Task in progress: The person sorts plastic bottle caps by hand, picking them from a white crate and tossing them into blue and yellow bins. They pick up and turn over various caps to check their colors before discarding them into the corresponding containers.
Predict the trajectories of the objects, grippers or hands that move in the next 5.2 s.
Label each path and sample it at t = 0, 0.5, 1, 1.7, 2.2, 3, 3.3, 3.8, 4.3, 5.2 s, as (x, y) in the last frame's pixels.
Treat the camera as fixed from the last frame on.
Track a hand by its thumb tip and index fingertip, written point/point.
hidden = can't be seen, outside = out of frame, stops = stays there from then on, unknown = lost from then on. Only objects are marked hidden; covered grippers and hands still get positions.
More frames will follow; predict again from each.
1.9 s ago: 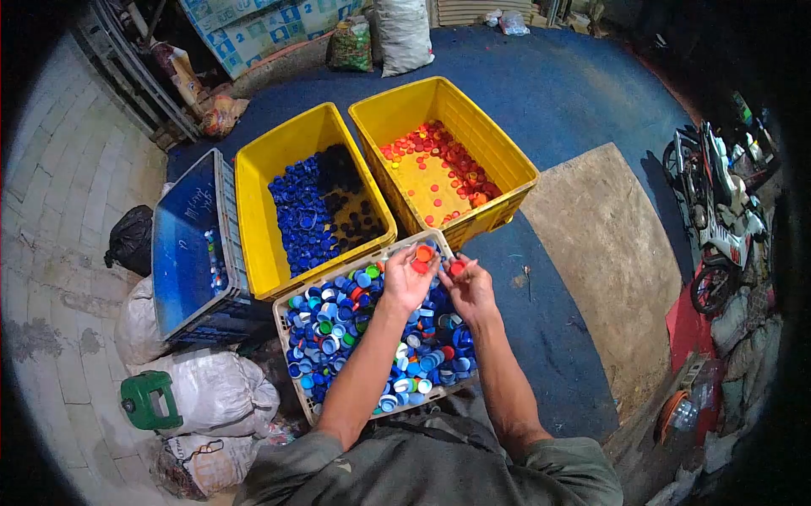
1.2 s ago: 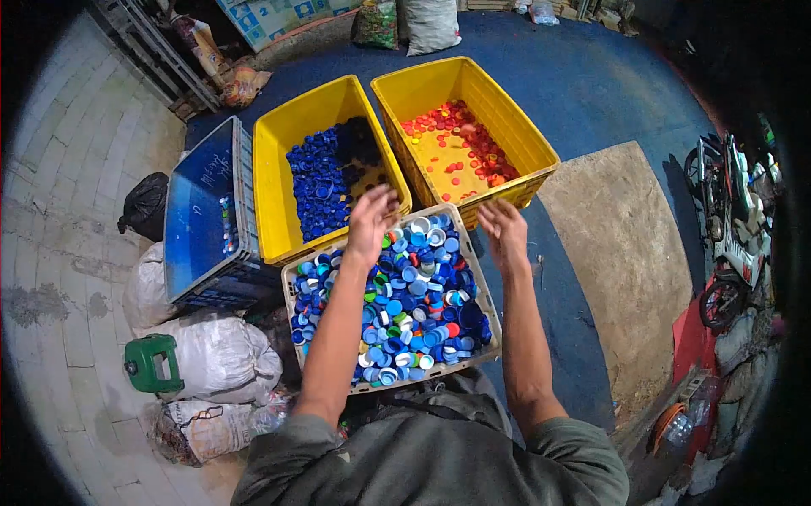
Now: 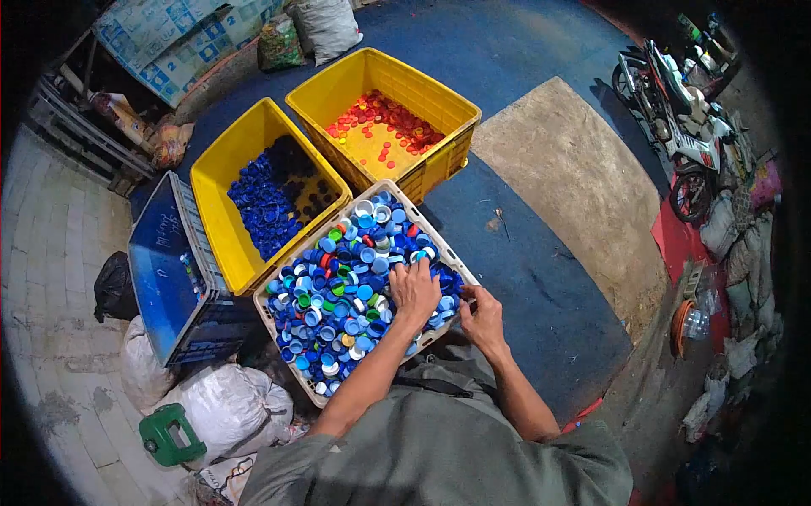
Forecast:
large dark blue lid: hidden hidden (416, 277) (351, 303) (331, 326) (325, 333) (318, 343) hidden hidden (308, 323)
left hand: (436, 276)/(426, 267) (429, 280)/(427, 268) (413, 277)/(405, 270) (348, 304)/(348, 302) (328, 322)/(331, 319) (313, 328)/(327, 325) (291, 339)/(314, 331) (317, 294)/(317, 299) (336, 278)/(324, 287) (280, 316)/(294, 306)
right hand: (464, 301)/(466, 289) (459, 302)/(461, 288) (431, 274)/(421, 271) (393, 288)/(381, 281) (387, 277)/(381, 285) (374, 278)/(370, 266) (357, 266)/(352, 258) (362, 283)/(361, 272) (390, 288)/(392, 275) (346, 290)/(340, 286)

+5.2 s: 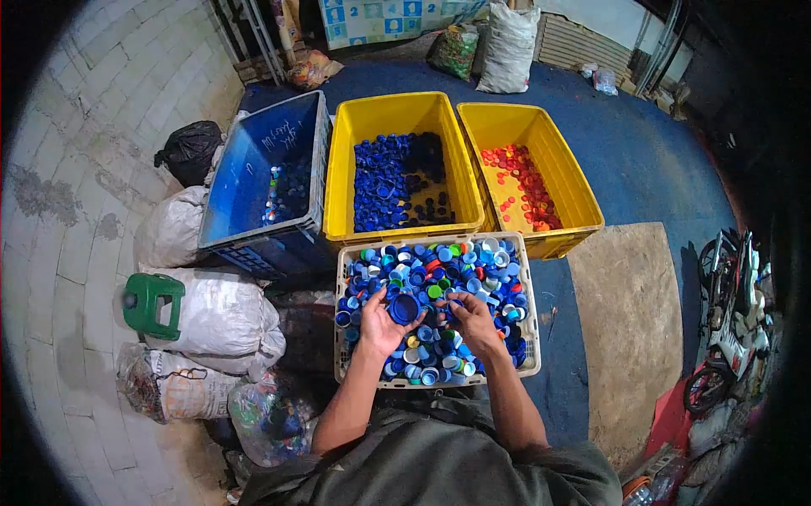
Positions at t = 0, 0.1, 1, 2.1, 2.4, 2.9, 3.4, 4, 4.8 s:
large dark blue lid: (404, 309) (402, 309) (408, 222) hidden hidden hidden hidden hidden hidden
handful of dark blue caps: (451, 314) (450, 314) (437, 227) hidden hidden hidden hidden hidden hidden
left hand: (384, 288)/(399, 287) (382, 288)/(397, 287) (394, 207)/(407, 209) (367, 322)/(363, 333) (391, 323)/(375, 303) (394, 308)/(381, 292) (378, 319)/(374, 324) (403, 329)/(395, 305) (377, 317)/(380, 313)
right hand: (453, 302)/(448, 295) (452, 300)/(443, 299) (442, 222)/(443, 223) (471, 342)/(472, 330) (461, 344)/(461, 332) (460, 343)/(460, 333) (456, 317)/(479, 322) (471, 325)/(469, 323) (420, 342)/(439, 331)

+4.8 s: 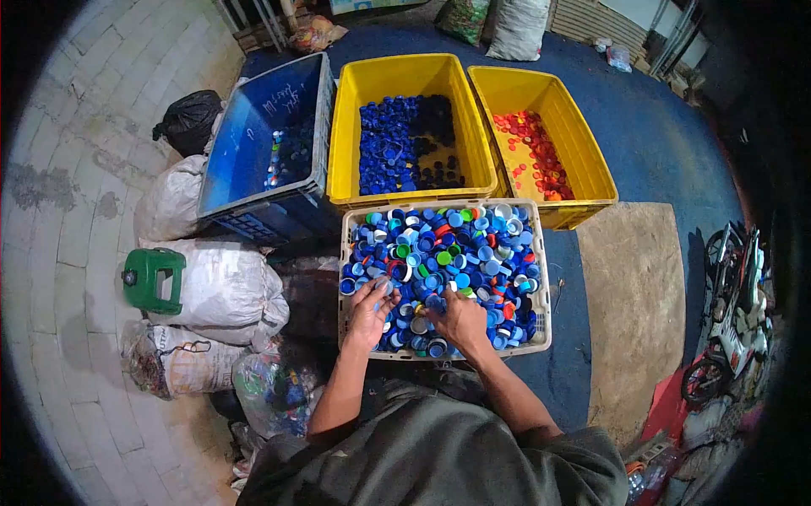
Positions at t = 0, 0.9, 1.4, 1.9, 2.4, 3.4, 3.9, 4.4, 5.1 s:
handful of light blue caps: (381, 297) (397, 316) (397, 315) (412, 318) (428, 317) (309, 262) (264, 171) hidden hidden
handful of light blue caps: hidden hidden (434, 302) (457, 301) (470, 301) (357, 253) (286, 168) hidden hidden
left hand: (384, 285)/(386, 281) (401, 291)/(405, 303) (396, 291)/(399, 297) (413, 288)/(416, 299) (424, 289)/(430, 298) (300, 255)/(305, 247) (254, 160)/(260, 164) (312, 237)/(306, 228) (353, 293)/(343, 273)
right hand: (428, 312)/(448, 301) (443, 303)/(451, 292) (434, 312)/(441, 297) (456, 288)/(448, 288) (470, 285)/(460, 286) (361, 263)/(351, 242) (293, 163)/(290, 161) (341, 300)/(334, 286) (472, 333)/(469, 314)

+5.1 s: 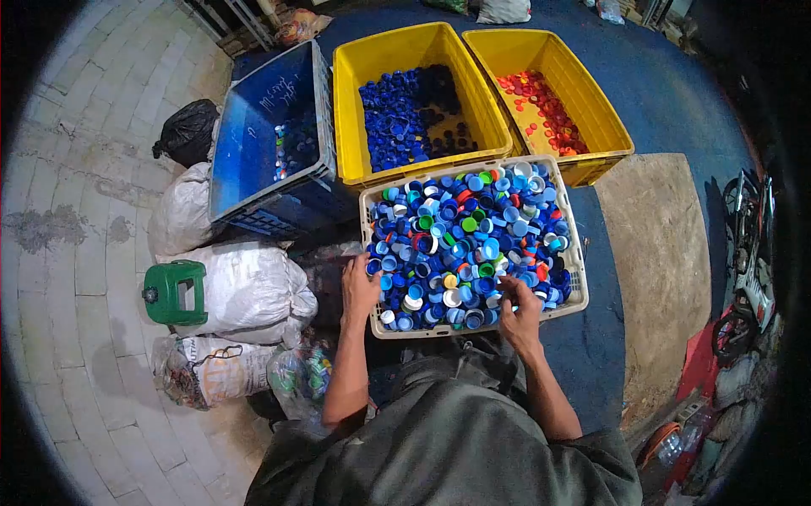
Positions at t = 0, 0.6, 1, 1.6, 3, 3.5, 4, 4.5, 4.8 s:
handful of dark blue caps: hidden (365, 269) (398, 299) hidden (384, 274) (398, 262) (411, 226) (400, 110) hidden
handful of dark blue caps: hidden hidden hidden hidden hidden (465, 254) (469, 227) (430, 121) hidden
left hand: (379, 273)/(367, 253) (372, 272)/(368, 257) (400, 276)/(399, 280) (437, 270)/(431, 252) (370, 261)/(389, 254) (385, 247)/(400, 240) (397, 210)/(414, 206) (353, 111)/(394, 117) (365, 177)/(385, 169)
right hand: (508, 299)/(503, 279) (504, 298)/(503, 279) (497, 295)/(505, 282) (493, 270)/(502, 261) (435, 270)/(441, 268) (473, 238)/(467, 243) (480, 211)/(466, 210) (450, 128)/(447, 120) (507, 183)/(519, 165)

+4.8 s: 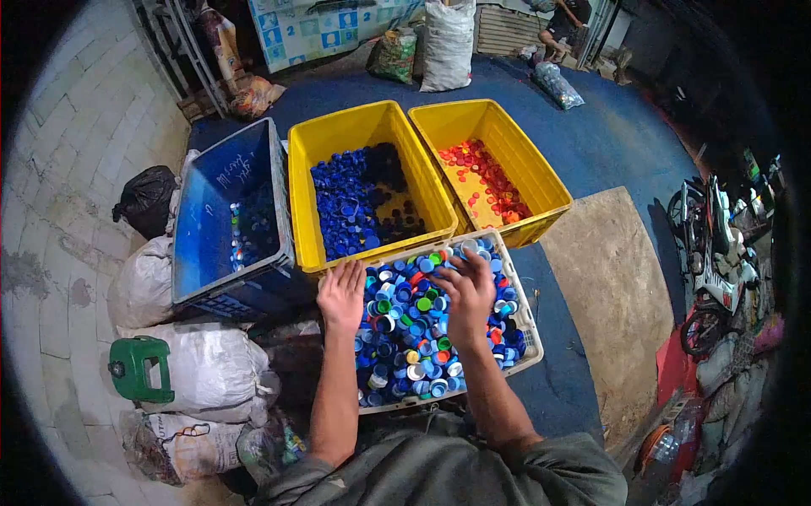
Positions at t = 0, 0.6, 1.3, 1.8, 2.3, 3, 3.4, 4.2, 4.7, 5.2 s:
large red lid: (416, 278) (416, 278) (416, 278) (416, 278) (416, 278) (416, 278) (419, 275) (412, 287) (371, 320) (381, 342)
left hand: (327, 269)/(344, 260) (378, 302)/(384, 295) (410, 292)/(419, 287) (409, 295)/(415, 289) (402, 293)/(408, 288) (425, 292)/(417, 286) (420, 283)/(417, 270) (405, 281)/(404, 276) (363, 305)/(376, 305) (366, 324)/(378, 325)
right hand: (458, 272)/(466, 253) outside outside outside outside outside/(618, 504) (577, 442)/(586, 427) (499, 339)/(505, 331) (453, 300)/(454, 289) (446, 248)/(447, 245)

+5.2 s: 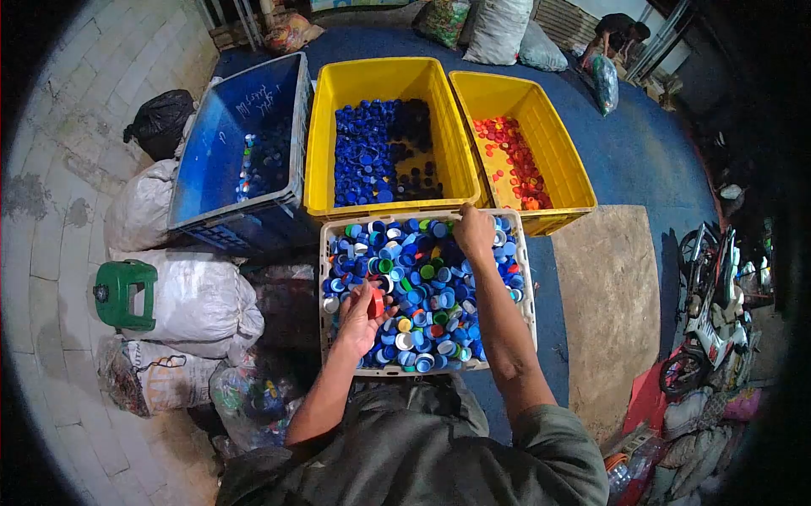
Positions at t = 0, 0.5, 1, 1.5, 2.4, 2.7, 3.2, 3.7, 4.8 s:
large red lid: (376, 304) (359, 308) (377, 303) (388, 310) (381, 305) (401, 302) (517, 226) hidden hidden
small red cap: hidden (345, 318) (357, 313) (372, 315) (361, 305) (381, 299) (507, 227) hidden hidden
handful of red and orange caps: hidden (491, 270) (437, 330) (399, 311) (460, 327) (460, 317) (540, 246) hidden hidden
left hand: (365, 282)/(377, 285) (342, 296)/(356, 290) (358, 293)/(374, 283) (374, 299)/(394, 292) (365, 288)/(381, 284) (381, 280)/(401, 282) (511, 213)/(519, 214) (504, 155)/(505, 159) (470, 301)/(469, 279)
right hand: (464, 219)/(465, 217) (500, 256)/(495, 263) (442, 332)/(442, 328) (396, 320)/(401, 307) (476, 314)/(461, 309) (472, 329)/(464, 297) (537, 251)/(540, 235) (546, 194)/(544, 188) (531, 335)/(536, 325)

